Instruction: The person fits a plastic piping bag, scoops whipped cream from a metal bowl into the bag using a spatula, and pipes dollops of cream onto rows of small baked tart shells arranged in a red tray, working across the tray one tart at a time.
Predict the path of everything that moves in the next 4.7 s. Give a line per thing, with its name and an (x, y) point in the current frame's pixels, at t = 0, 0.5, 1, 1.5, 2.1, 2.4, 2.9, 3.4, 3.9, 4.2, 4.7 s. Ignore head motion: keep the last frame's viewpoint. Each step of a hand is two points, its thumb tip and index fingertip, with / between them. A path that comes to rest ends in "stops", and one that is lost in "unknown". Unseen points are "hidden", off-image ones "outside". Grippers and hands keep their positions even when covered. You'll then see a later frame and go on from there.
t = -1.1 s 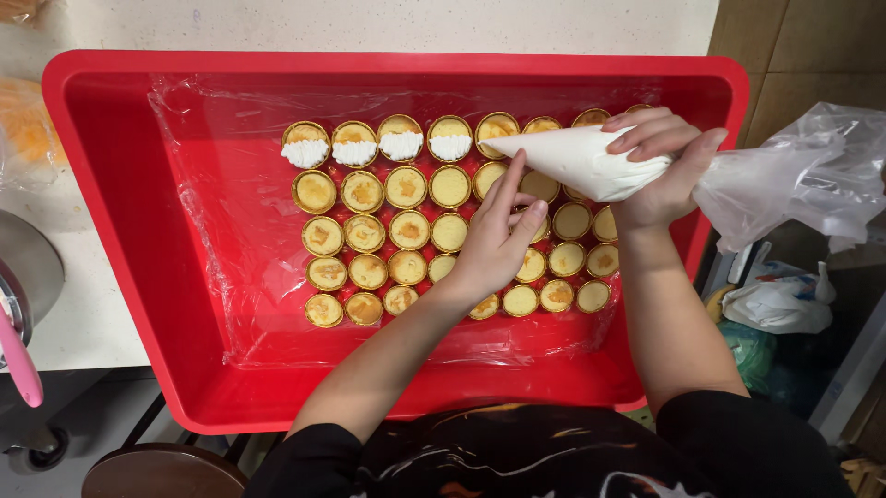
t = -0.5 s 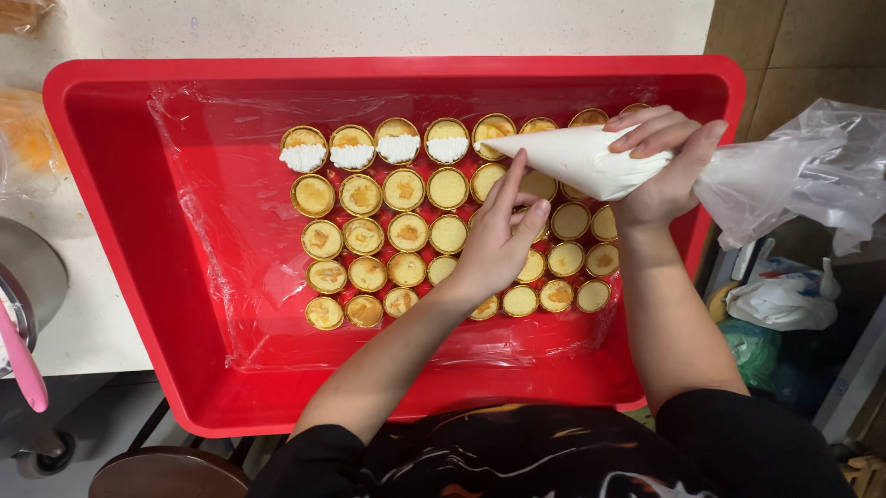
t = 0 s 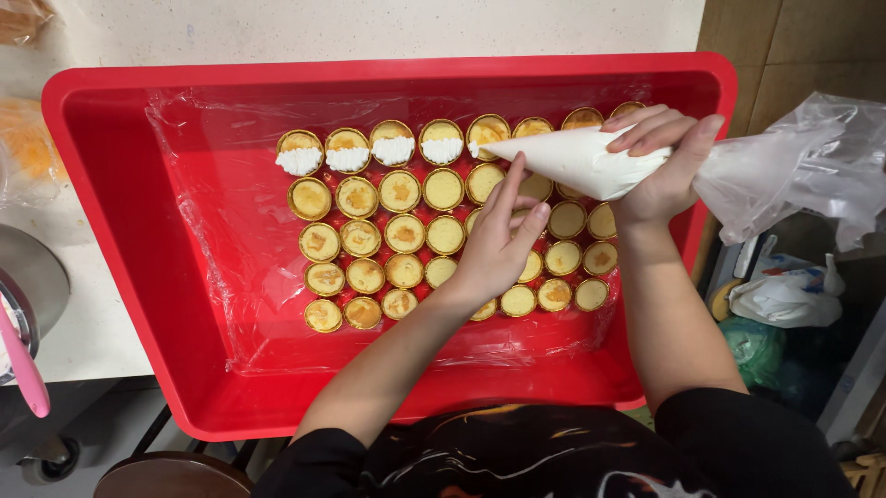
plastic piping bag of whipped cream: (633, 160) (634, 164) (636, 163) (639, 161) (649, 159) (649, 153) (650, 155) (651, 155) (651, 154) (653, 152) (689, 160)
left hand: (543, 208)/(519, 155) (548, 213)/(524, 159) (555, 213)/(527, 158) (561, 212)/(534, 157) (568, 213)/(541, 156) (570, 206)/(543, 149) (570, 209)/(542, 152) (571, 208)/(542, 151) (574, 204)/(546, 149) (576, 202)/(548, 147) (592, 212)/(575, 151)
right hand: (722, 126)/(646, 158) (723, 123)/(648, 156) (724, 117)/(652, 153) (730, 113)/(655, 149) (738, 109)/(664, 146) (744, 108)/(667, 139) (741, 107)/(665, 142) (741, 105)/(665, 141) (743, 103)/(671, 137) (743, 103)/(671, 134) (789, 123)/(703, 149)

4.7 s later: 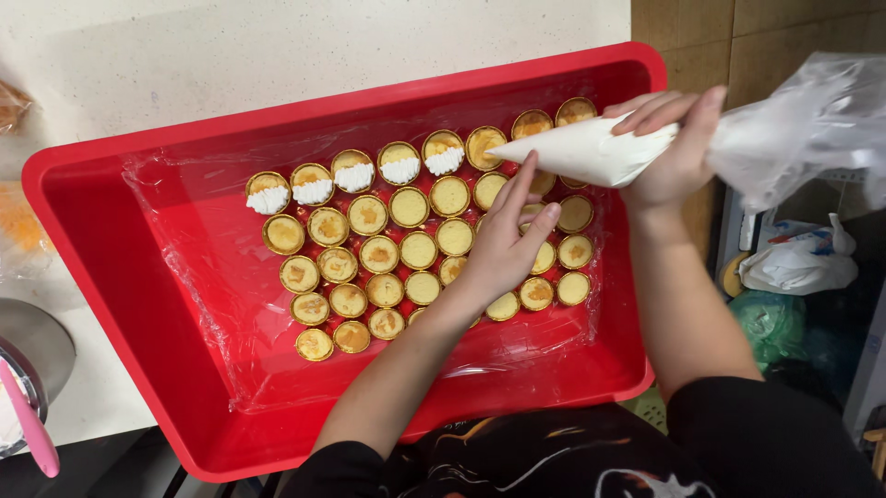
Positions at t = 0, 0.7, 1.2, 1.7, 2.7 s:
plastic piping bag of whipped cream: (640, 147) (621, 154) (624, 152) (626, 149) (637, 144)
right hand: (726, 98)/(652, 134) (696, 105)/(630, 142) (701, 101)/(635, 138) (705, 98)/(638, 133) (719, 89)/(649, 129)

